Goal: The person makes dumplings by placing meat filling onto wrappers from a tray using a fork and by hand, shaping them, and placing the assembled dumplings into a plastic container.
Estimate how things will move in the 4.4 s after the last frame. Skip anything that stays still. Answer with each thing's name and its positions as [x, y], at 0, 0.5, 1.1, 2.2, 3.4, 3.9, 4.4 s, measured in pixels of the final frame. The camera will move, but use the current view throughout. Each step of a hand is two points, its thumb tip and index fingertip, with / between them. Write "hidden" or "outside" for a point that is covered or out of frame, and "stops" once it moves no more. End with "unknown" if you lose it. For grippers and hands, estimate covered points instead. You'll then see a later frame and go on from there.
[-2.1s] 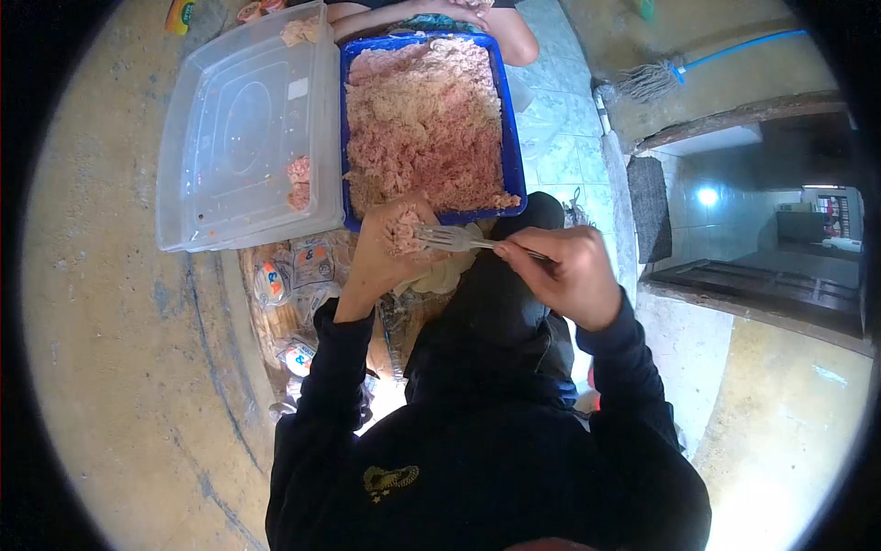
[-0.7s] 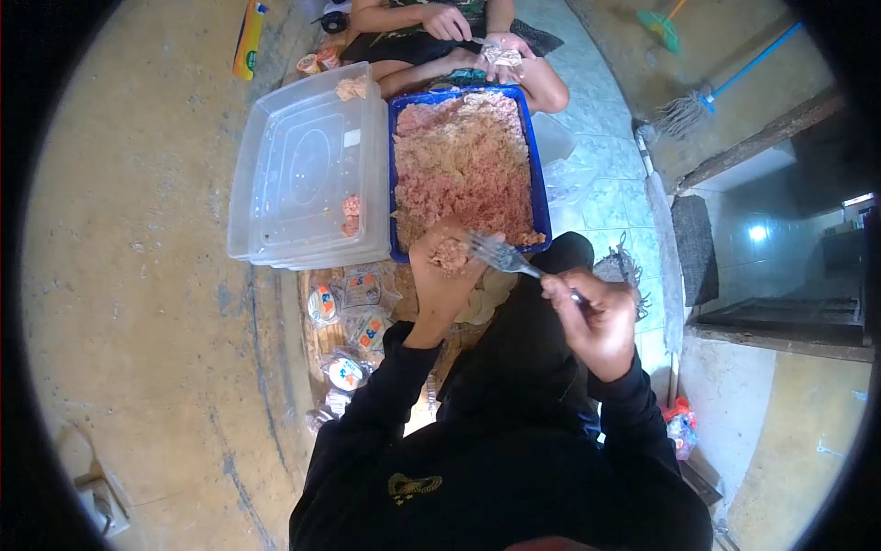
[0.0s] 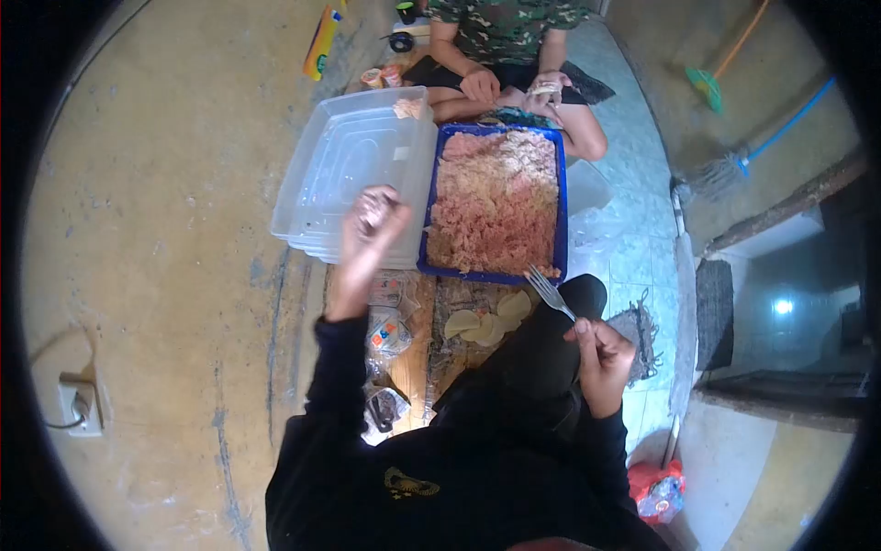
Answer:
metal fork: [562, 306] [547, 336] [556, 333] [476, 293] [485, 322] [482, 333] [504, 246]
meat dumpling with round wrapper: [374, 209] [361, 227] [368, 232] stops
meat dumpling with round wrapper: [461, 324] [461, 324] [461, 324] [450, 303] [446, 317] stops
left hand: [410, 215]/[398, 200] [357, 241]/[371, 224] [364, 219]/[367, 200] [444, 319]/[448, 313] stops
right hand: [578, 322]/[572, 337] [563, 345]/[557, 360] [569, 349]/[563, 350] [479, 295]/[485, 296] [493, 314]/[500, 317] [487, 325]/[494, 328] [509, 251]/[517, 256]

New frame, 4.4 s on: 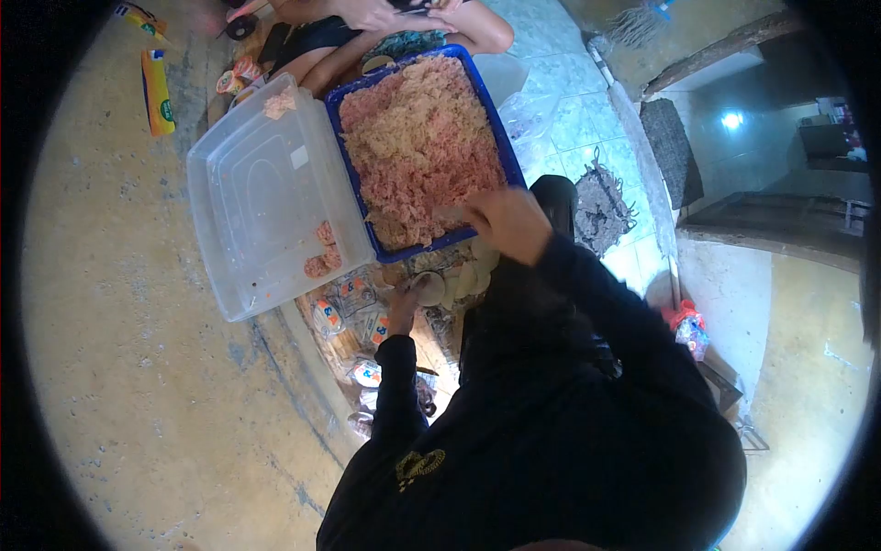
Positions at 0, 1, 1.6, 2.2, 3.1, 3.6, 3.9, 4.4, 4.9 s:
metal fork: [460, 212] hidden [444, 197] [449, 248] [468, 189] [460, 202] [455, 210] [468, 235] [478, 264]
meat dumpling with round wrapper: [428, 288] [426, 287] [418, 302] [421, 251] [399, 254] [394, 279] [401, 266] [433, 241] [437, 240]
left hand: [423, 281]/[423, 280] [422, 280]/[422, 276] [403, 300]/[410, 286] [407, 248]/[420, 232] [391, 251]/[399, 242] [377, 275]/[387, 260] [384, 264]/[396, 249] [423, 233]/[435, 220] [418, 233]/[432, 217]
right hand: [468, 217]/[478, 215] [431, 181]/[436, 178] [453, 196]/[454, 189] [476, 261]/[448, 236] [478, 195]/[466, 188] [448, 201]/[447, 195] [466, 216]/[455, 214] [500, 251]/[470, 231] [487, 255]/[487, 249]

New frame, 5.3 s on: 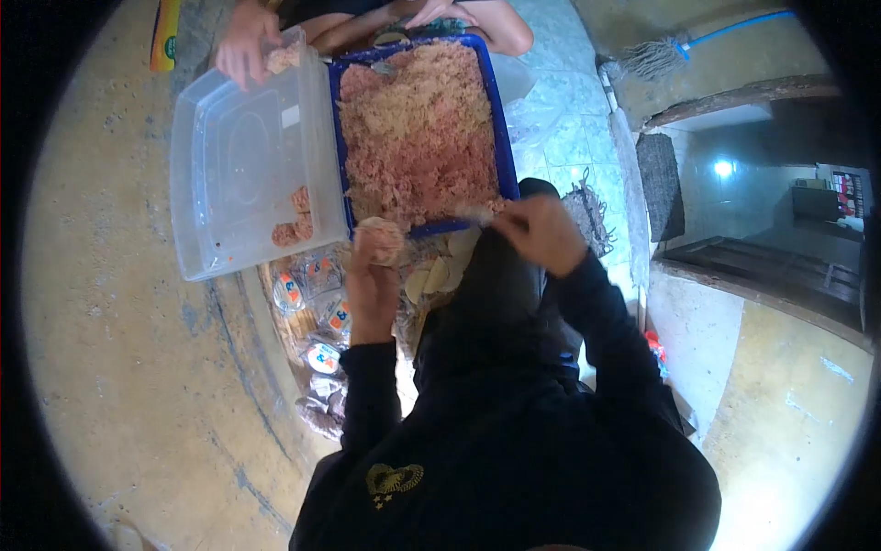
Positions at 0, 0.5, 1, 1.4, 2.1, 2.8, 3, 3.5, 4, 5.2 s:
metal fork: [486, 216] [448, 216] [471, 239] [465, 263] [462, 247] [456, 242] [453, 258] [455, 253] [451, 250] [460, 236]
meat dumpling with round wrapper: [379, 241] [387, 248] [408, 238] [404, 256] [401, 252] [389, 250] [389, 245] [373, 237] [403, 240] [416, 226]
left hand: [365, 239]/[381, 225] [387, 247]/[389, 233] [389, 233]/[404, 216] [425, 288]/[384, 208] [431, 263]/[417, 230] [418, 257]/[406, 228] [440, 257]/[422, 229] [419, 252]/[406, 224] [444, 272]/[448, 217] [428, 236]/[418, 198]
right hand: [497, 221]/[509, 223] [452, 217]/[453, 214] [473, 245]/[481, 243] [479, 272]/[481, 266] [474, 256]/[470, 258] [469, 254]/[476, 254] [467, 270]/[467, 267] [478, 258]/[480, 258] [466, 269]/[465, 259] [467, 241]/[466, 253]

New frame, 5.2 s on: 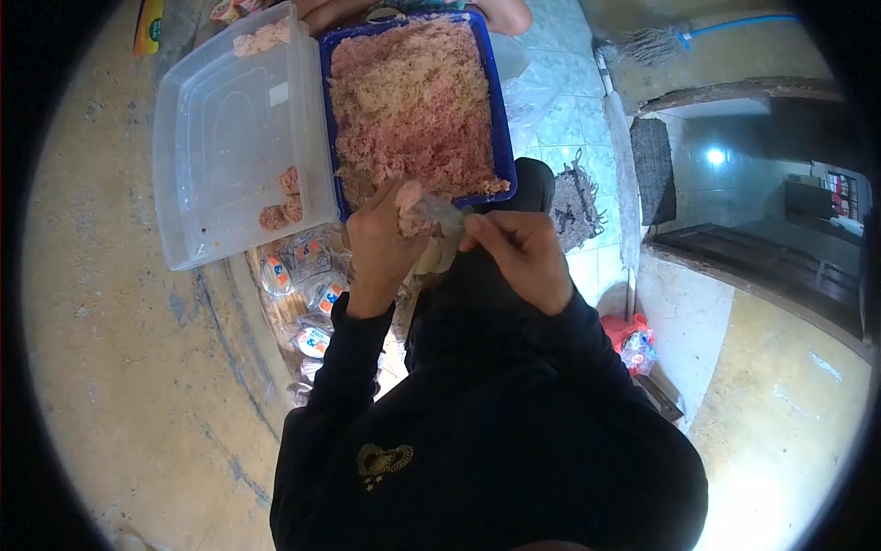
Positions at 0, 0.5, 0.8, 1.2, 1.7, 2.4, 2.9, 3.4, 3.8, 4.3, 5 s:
metal fork: [460, 219] [509, 216] [476, 233] [468, 224] [458, 221] [462, 234] [477, 230] [505, 228] [495, 228] [494, 242] [500, 246]
meat dumpling with round wrapper: [412, 208] [382, 203] [408, 207] [403, 210] [417, 215] [421, 218] [419, 225] [416, 219] [432, 219] [419, 227] [416, 223]
left hand: [424, 218]/[414, 179] [410, 210]/[401, 182] [442, 222]/[430, 199] [437, 220]/[422, 203] [444, 225]/[427, 210] [457, 218]/[454, 197] [462, 250]/[450, 210] [470, 229]/[453, 189] [480, 247]/[462, 211] [465, 252]/[448, 225] [450, 230]/[451, 201]
right hand: [468, 225]/[466, 238] [531, 241]/[524, 216] [489, 251]/[494, 236] [483, 236]/[496, 237] [469, 233]/[485, 236] [477, 240]/[483, 242] [494, 239]/[499, 240] [507, 243]/[517, 248] [512, 242]/[521, 244] [509, 252]/[522, 257] [513, 252]/[520, 266]

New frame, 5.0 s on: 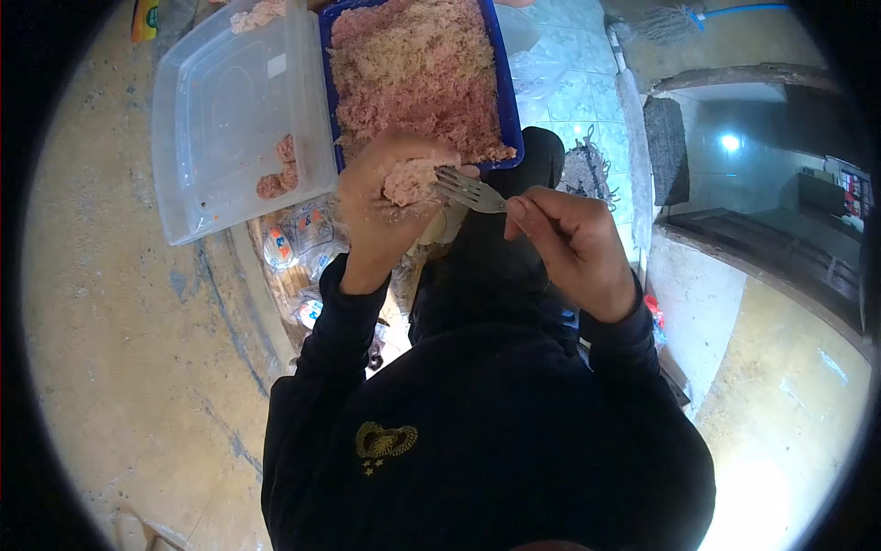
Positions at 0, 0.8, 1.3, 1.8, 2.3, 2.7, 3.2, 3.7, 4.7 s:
metal fork: [500, 205] [543, 188] [461, 206] [525, 190] [528, 163] [503, 147] [488, 152] [450, 154] [434, 180]
meat dumpling with round wrapper: [412, 183] [385, 174] [402, 188] [232, 161] [265, 162] stops
meat dumpling with round wrapper: hidden hidden hidden hidden hidden hidden hidden [381, 217] [385, 168]
left hand: [447, 189]/[446, 157] [423, 181]/[410, 160] [445, 198]/[425, 171] [242, 180]/[235, 141] [265, 187]/[278, 148] [420, 247]/[423, 224] [413, 238]/[415, 228] [359, 217]/[368, 209] [369, 159]/[393, 146]
right hand: [513, 211]/[522, 228] [560, 211]/[553, 182] [480, 215]/[477, 210] [541, 204]/[532, 203] [544, 171]/[546, 175] [508, 144]/[520, 147] [496, 155]/[506, 150] [441, 158]/[448, 168] [453, 186]/[449, 179]

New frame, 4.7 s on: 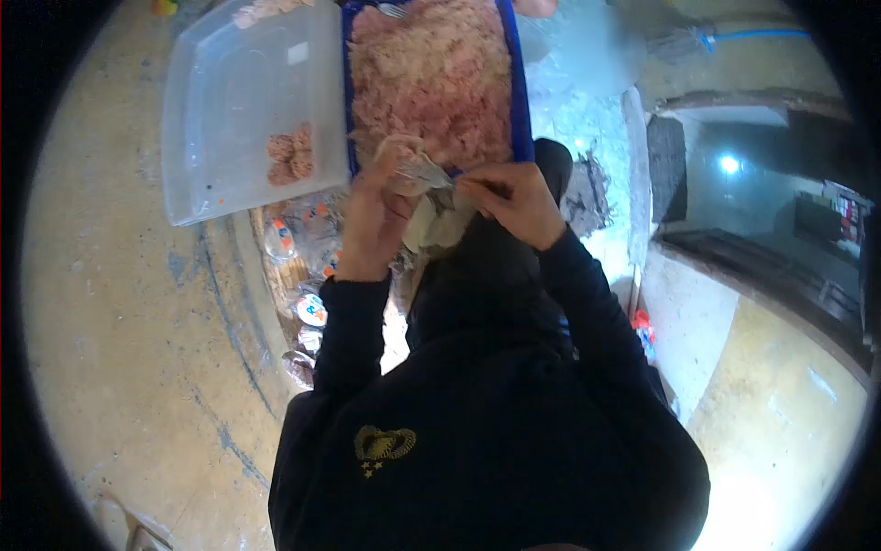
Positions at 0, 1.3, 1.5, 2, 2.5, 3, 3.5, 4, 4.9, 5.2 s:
metal fork: [449, 180] [477, 161] [480, 158] [478, 173] [460, 196] [470, 182] [478, 202] [470, 191] [472, 186] [477, 168]
meat dumpling with round wrapper: [402, 164] [362, 192] [380, 193] [399, 177] [390, 191] [418, 180] [409, 182] [416, 167] [411, 156] [407, 139]
left hand: [387, 154]/[411, 144] [333, 183]/[354, 166] [363, 187]/[383, 170] [375, 163]/[402, 151] [423, 218]/[409, 160] [457, 206]/[440, 165] [461, 230]/[460, 137] [492, 182]/[440, 134] [482, 185]/[433, 93] [437, 162]/[427, 121]
right hand: [467, 187]/[463, 180] [497, 143]/[502, 145] [494, 152]/[499, 156] [492, 175]/[495, 174] [487, 205]/[486, 199] [490, 193]/[486, 195] [497, 211]/[496, 210] [489, 211]/[485, 207] [496, 203]/[493, 193] [494, 184]/[494, 179]

